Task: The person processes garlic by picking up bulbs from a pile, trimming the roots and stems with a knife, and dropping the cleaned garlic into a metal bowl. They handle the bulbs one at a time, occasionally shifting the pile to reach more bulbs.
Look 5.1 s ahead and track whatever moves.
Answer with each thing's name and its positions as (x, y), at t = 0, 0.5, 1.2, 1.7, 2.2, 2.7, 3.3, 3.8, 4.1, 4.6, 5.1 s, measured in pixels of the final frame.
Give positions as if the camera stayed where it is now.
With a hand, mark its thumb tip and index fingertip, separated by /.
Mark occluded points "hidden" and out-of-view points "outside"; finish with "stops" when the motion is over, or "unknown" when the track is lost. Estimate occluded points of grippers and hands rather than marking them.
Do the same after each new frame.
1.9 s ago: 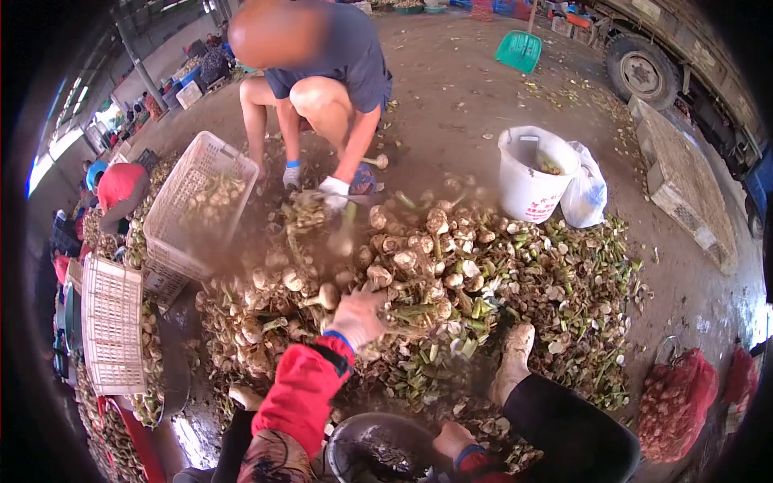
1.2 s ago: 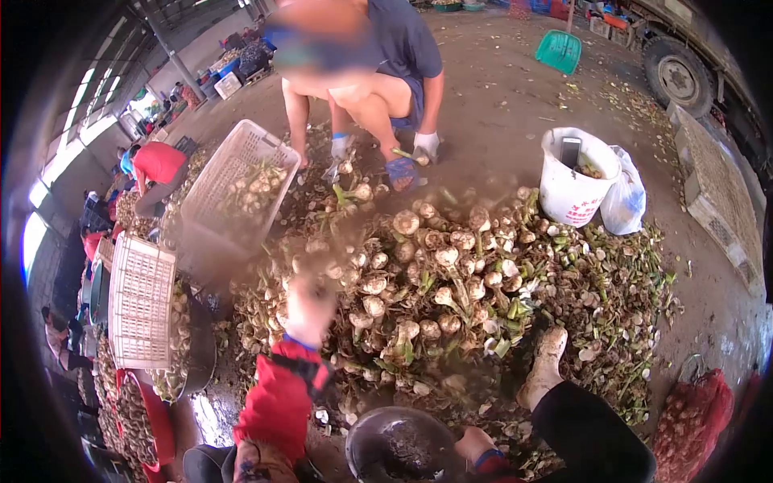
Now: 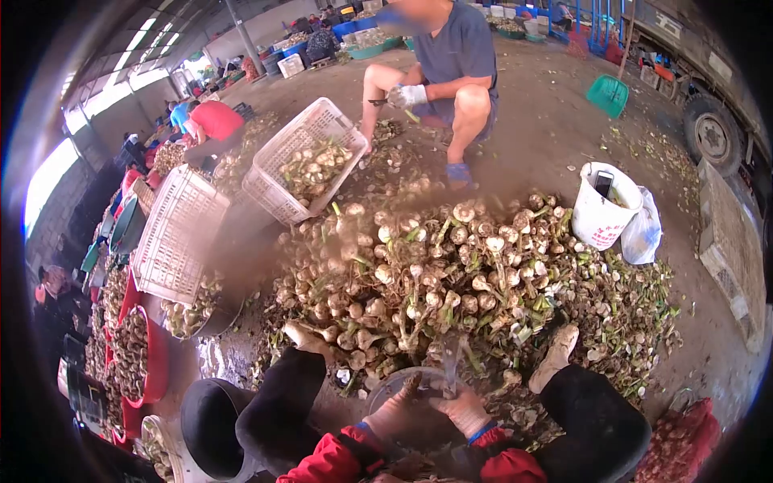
metal bowl: (418, 411) (418, 411) (418, 411) (418, 411) (418, 411) (418, 411) (418, 411) (430, 413) (429, 387) (424, 408) (430, 414)
trimming knife: (452, 362) (520, 358) (491, 352) (509, 347) (510, 349) (505, 351) (444, 378) (586, 303) (680, 171) (682, 205) hidden
garlic bulb: hidden hidden hidden hidden hidden hidden (427, 395) (549, 315) (616, 169) hidden hidden
left hand: (433, 405)/(438, 373) (414, 282)/(408, 276) (424, 366)/(432, 364) (409, 261)/(398, 240) (407, 246)/(406, 233) (410, 313)/(409, 301) (445, 397)/(446, 383) (411, 375)/(419, 377) (383, 386)/(390, 379) (393, 395)/(396, 387) (411, 405)/(411, 393)
right hand: (431, 399)/(434, 385) (473, 375)/(482, 367) (449, 375)/(453, 366) (468, 370)/(473, 363) (472, 369)/(472, 365) (470, 380)/(474, 370) (440, 406)/(434, 392) (565, 320)/(556, 313) (648, 184)/(647, 176) (653, 216)/(656, 215) (749, 214)/(740, 170)

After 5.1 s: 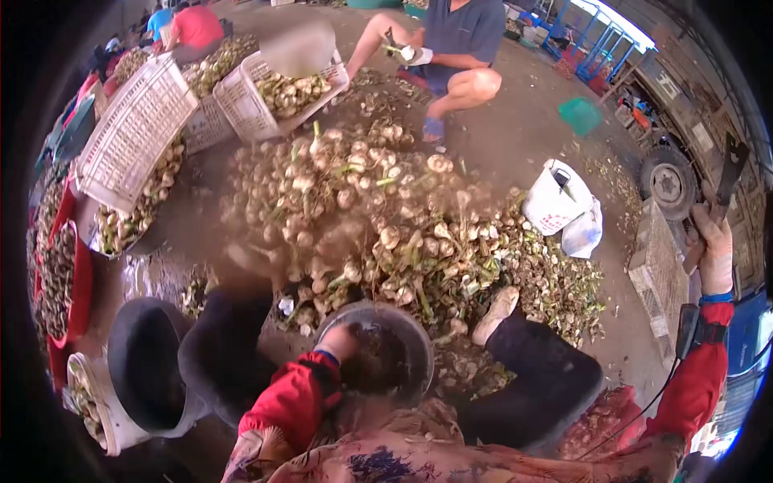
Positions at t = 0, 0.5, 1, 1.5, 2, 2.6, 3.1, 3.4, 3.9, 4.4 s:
metal bowl: (376, 356) (370, 357) (354, 371) (375, 361) (372, 362) (381, 359) (381, 386) stops
trimming knife: (729, 173) (560, 211) (615, 223) (677, 240) (732, 261) (462, 342) (469, 324) (492, 320) (443, 372) (416, 377)
garlic bulb: hidden hidden hidden hidden hidden hidden hidden (455, 334) (438, 360) (436, 362)
left hand: (363, 342)/(361, 330) (398, 401)/(404, 402) (407, 405)/(410, 408) (412, 364)/(414, 355) (332, 353)/(312, 342) (384, 317)/(384, 299) (394, 356)/(390, 332) (447, 352)/(442, 323) (448, 386)/(443, 345) (441, 369)/(434, 349)
right hand: (700, 207)/(697, 185) (559, 241)/(557, 221) (499, 279)/(493, 270) (482, 320)/(484, 318) (692, 286)/(687, 261) (455, 357)/(463, 352) (456, 337)/(464, 329) (461, 352)/(460, 329) (455, 380)/(455, 368) (439, 385)/(437, 372)

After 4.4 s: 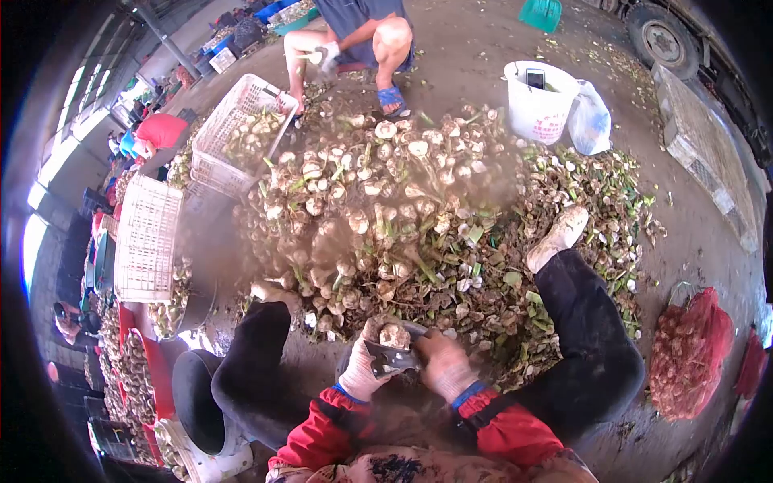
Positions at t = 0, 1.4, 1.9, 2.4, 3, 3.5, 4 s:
trimming knife: (393, 356) (449, 304) (458, 298) (469, 291) (430, 320) (415, 332) (386, 354)
garlic bulb: (394, 337) (359, 312) hidden hidden hidden hidden hidden
garlic bulb: hidden hidden hidden hidden (399, 321) (372, 326) (381, 341)
left hand: (393, 344)/(395, 323) (366, 326)/(372, 312) (393, 265)/(384, 256) (363, 299)/(365, 284) (407, 350)/(397, 304) (377, 331)/(377, 308) (355, 319)/(388, 330)
right hand: (424, 361)/(418, 346) (434, 329)/(436, 325) (427, 320)/(434, 312) (427, 321)/(435, 308) (402, 347)/(402, 321) (424, 342)/(425, 324) (413, 357)/(404, 338)

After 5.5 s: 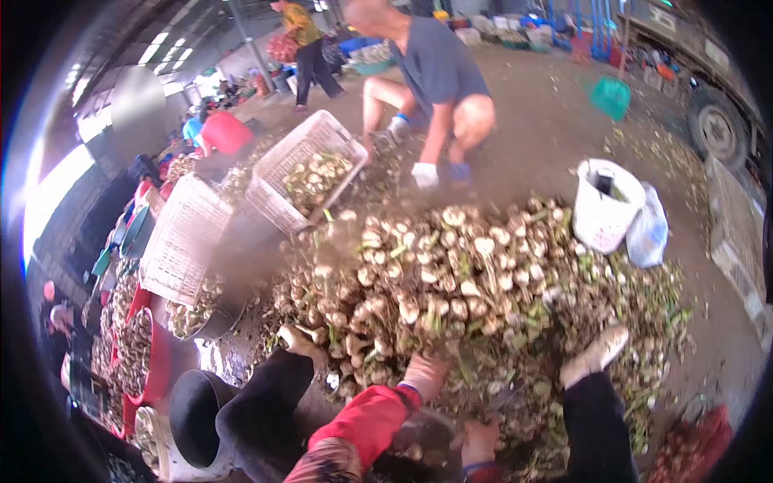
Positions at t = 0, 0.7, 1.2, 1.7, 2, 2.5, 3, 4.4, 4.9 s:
trimming knife: (495, 402) (496, 406) (468, 420) (437, 433) (417, 440) (401, 449) (481, 427) hidden (475, 414)
garlic bulb: hidden (422, 397) (414, 411) (406, 427) (401, 436) (406, 438) (372, 412) hidden hidden
left hand: (436, 375)/(446, 360) (425, 415)/(421, 375) unknown

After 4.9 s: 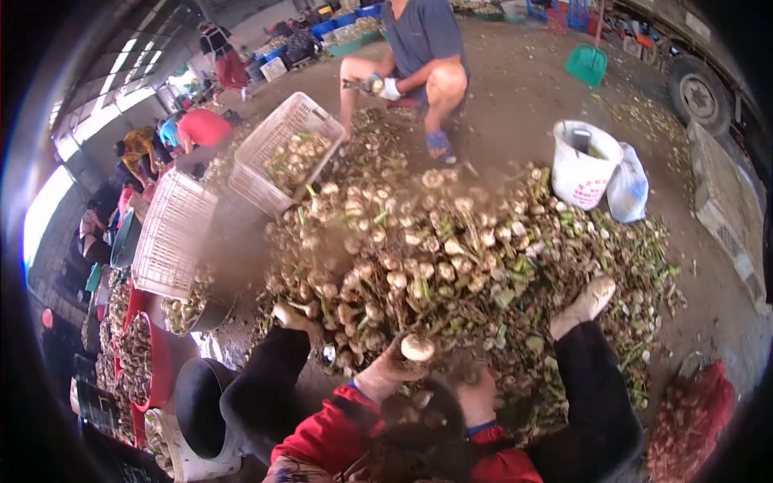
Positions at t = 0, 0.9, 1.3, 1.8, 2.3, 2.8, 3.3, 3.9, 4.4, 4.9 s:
trimming knife: (469, 366) (433, 386) (416, 394) (496, 359) (503, 352) (511, 344) (492, 351) (401, 402) (411, 398) (420, 394)
garlic bulb with green stem: (418, 349) (403, 411) (364, 364) (414, 396) hidden hidden hidden hidden hidden hidden
garlic bulb with dry stem: hidden hidden hidden hidden hidden hidden (426, 381) (405, 387) (406, 410) (365, 371)
left hand: (425, 374)/(422, 338) (401, 405)/(411, 394) (358, 365)/(373, 352) (407, 388)/(412, 374) (444, 318)/(437, 315) (421, 367)/(436, 351) (434, 393)/(438, 364) (381, 365)/(413, 377) (399, 402)/(414, 390) (353, 368)/(386, 358)
right hand: (455, 378)/(460, 366) (489, 380)/(491, 379) (426, 403)/(427, 390) (465, 378)/(473, 370) (460, 370)/(472, 364) (473, 365)/(473, 358) (457, 375)/(459, 364) (430, 412)/(429, 398) (486, 382)/(485, 383) (429, 400)/(428, 385)

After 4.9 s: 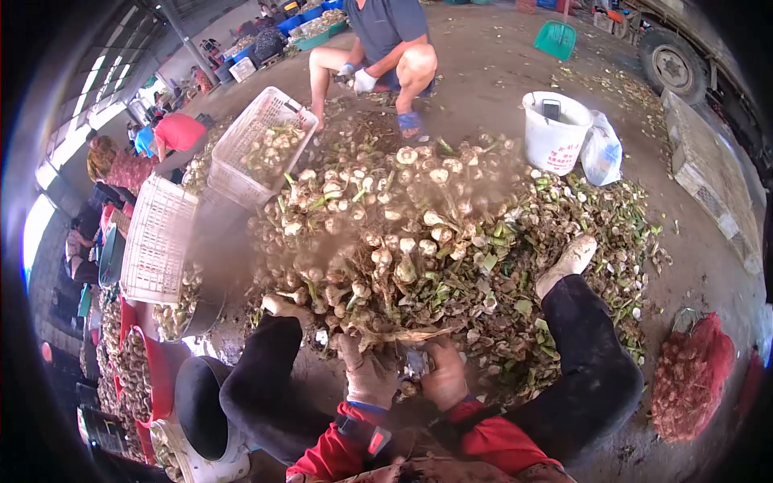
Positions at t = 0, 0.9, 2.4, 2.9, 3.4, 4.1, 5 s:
trimming knife: (414, 360) hidden hidden hidden hidden (385, 380) (444, 325)
left hand: (345, 336)/(376, 325) (404, 271)/(398, 264) unknown
right hand: (424, 366)/(421, 349) (445, 338)/(447, 333) unknown

